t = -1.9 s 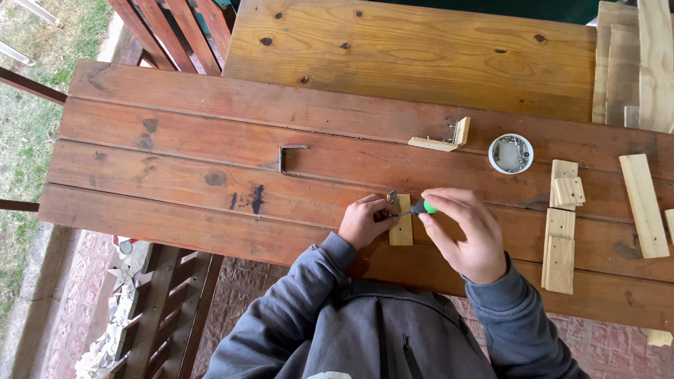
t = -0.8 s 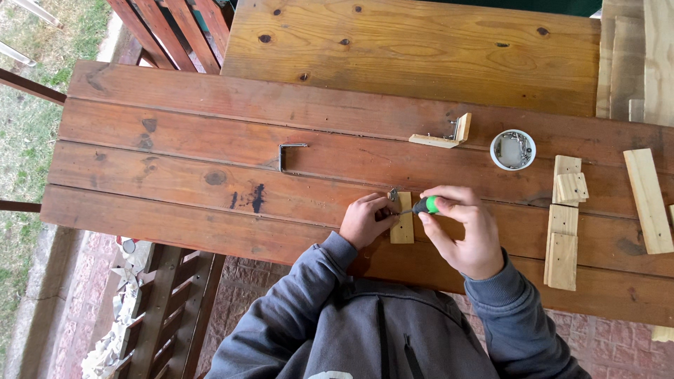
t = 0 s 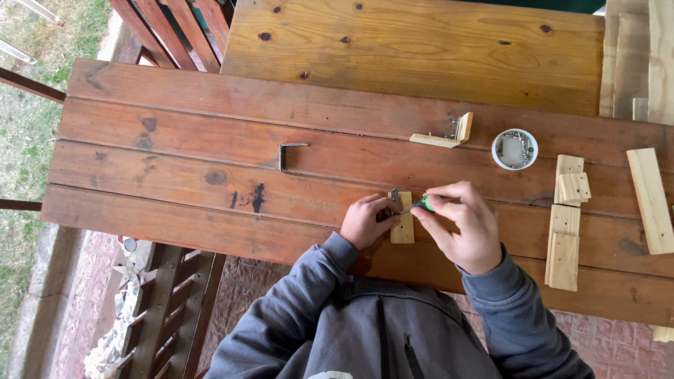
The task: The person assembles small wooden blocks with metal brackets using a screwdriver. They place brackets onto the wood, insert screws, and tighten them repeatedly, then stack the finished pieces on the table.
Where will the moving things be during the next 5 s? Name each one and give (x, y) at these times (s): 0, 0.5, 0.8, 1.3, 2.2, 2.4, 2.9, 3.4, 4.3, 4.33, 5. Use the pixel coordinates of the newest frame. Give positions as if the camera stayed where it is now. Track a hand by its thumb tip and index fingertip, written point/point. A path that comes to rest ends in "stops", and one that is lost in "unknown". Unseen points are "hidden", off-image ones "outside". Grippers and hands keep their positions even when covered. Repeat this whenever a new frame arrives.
screwdriver with green and black handle: (419, 205) (413, 206) (423, 198) (418, 205) (423, 204) (416, 203) (423, 200) (415, 202) (411, 205) (413, 204) (402, 216)
right hand: (419, 206)/(427, 197) (423, 207)/(420, 198) (421, 196)/(433, 188) (415, 207)/(424, 198) (417, 208)/(432, 197) (417, 205)/(422, 193) (416, 198)/(439, 195) (419, 205)/(419, 192) (410, 211)/(416, 200) (413, 210)/(420, 199) (423, 217)/(421, 215)

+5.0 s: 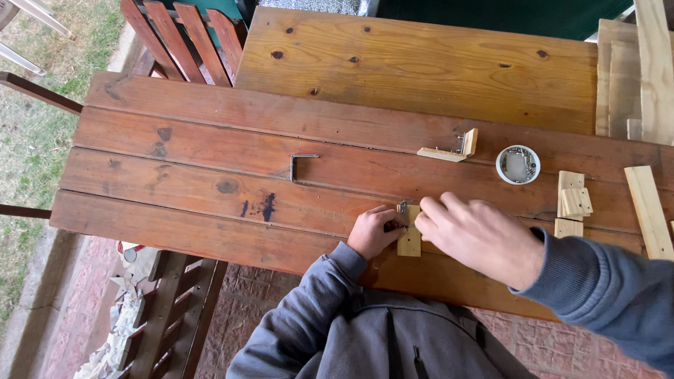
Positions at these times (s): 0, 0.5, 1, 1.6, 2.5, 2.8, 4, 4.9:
right hand: (438, 225)/(435, 223) (430, 224)/(438, 231) (443, 231)/(446, 238) (436, 221)/(440, 228) (436, 232)/(441, 235) (435, 231)/(443, 239) (451, 237)/(443, 234) (439, 225)/(447, 233)

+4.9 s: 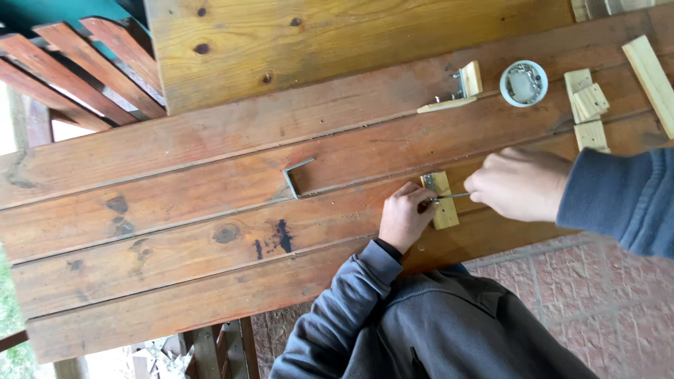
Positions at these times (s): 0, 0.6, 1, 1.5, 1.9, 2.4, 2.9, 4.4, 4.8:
screwdriver with green and black handle: (465, 195) (451, 198) (444, 197) (453, 196) (477, 191) (445, 201) (457, 195) (471, 197) (477, 193)
right hand: (483, 192)/(493, 197) (494, 198)/(482, 199) (475, 203)/(482, 206) (479, 191)/(485, 199) (478, 197)/(489, 191) (480, 198)/(489, 198) (479, 193)/(486, 193) (484, 195)/(499, 206) (503, 202)/(489, 184)

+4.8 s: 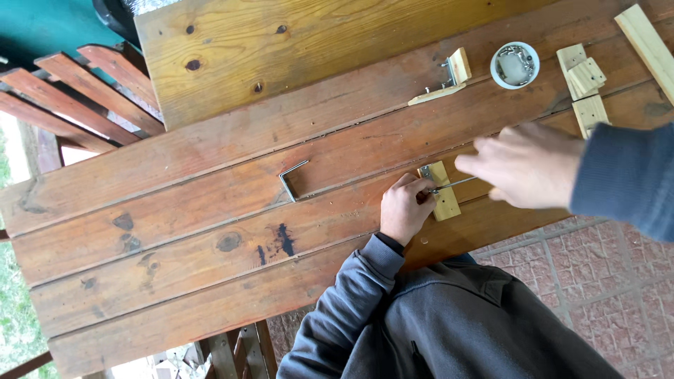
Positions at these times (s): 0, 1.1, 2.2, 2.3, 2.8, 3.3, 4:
screwdriver with green and black handle: (471, 179) (462, 184) (504, 173) (510, 172) (532, 170) (519, 157) (517, 149)
left hand: (435, 196)/(434, 187) (433, 197)/(434, 191) (438, 194)/(437, 189) (438, 192)/(436, 189) (436, 189)/(435, 186) (422, 185)/(422, 186) (430, 210)/(430, 193)
right hand: (498, 185)/(483, 169) (469, 179)/(497, 189) (512, 175)/(530, 170) (520, 176)/(534, 171) (535, 176)/(552, 175) (522, 170)/(531, 160) (457, 200)/(446, 172)

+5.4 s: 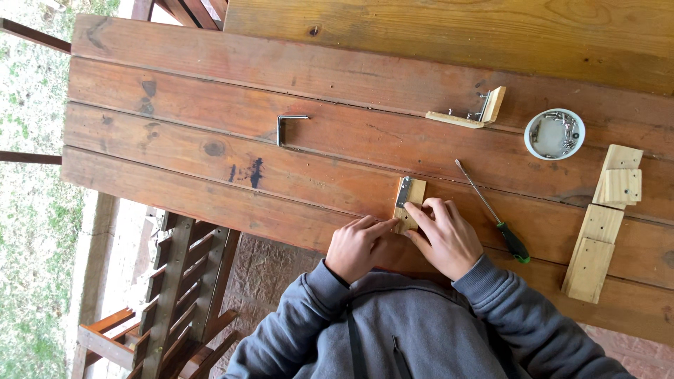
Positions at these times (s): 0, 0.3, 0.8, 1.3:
left hand: (385, 239)/(395, 222) (382, 227)/(390, 206) (385, 225)/(399, 206) (381, 227)/(400, 210)

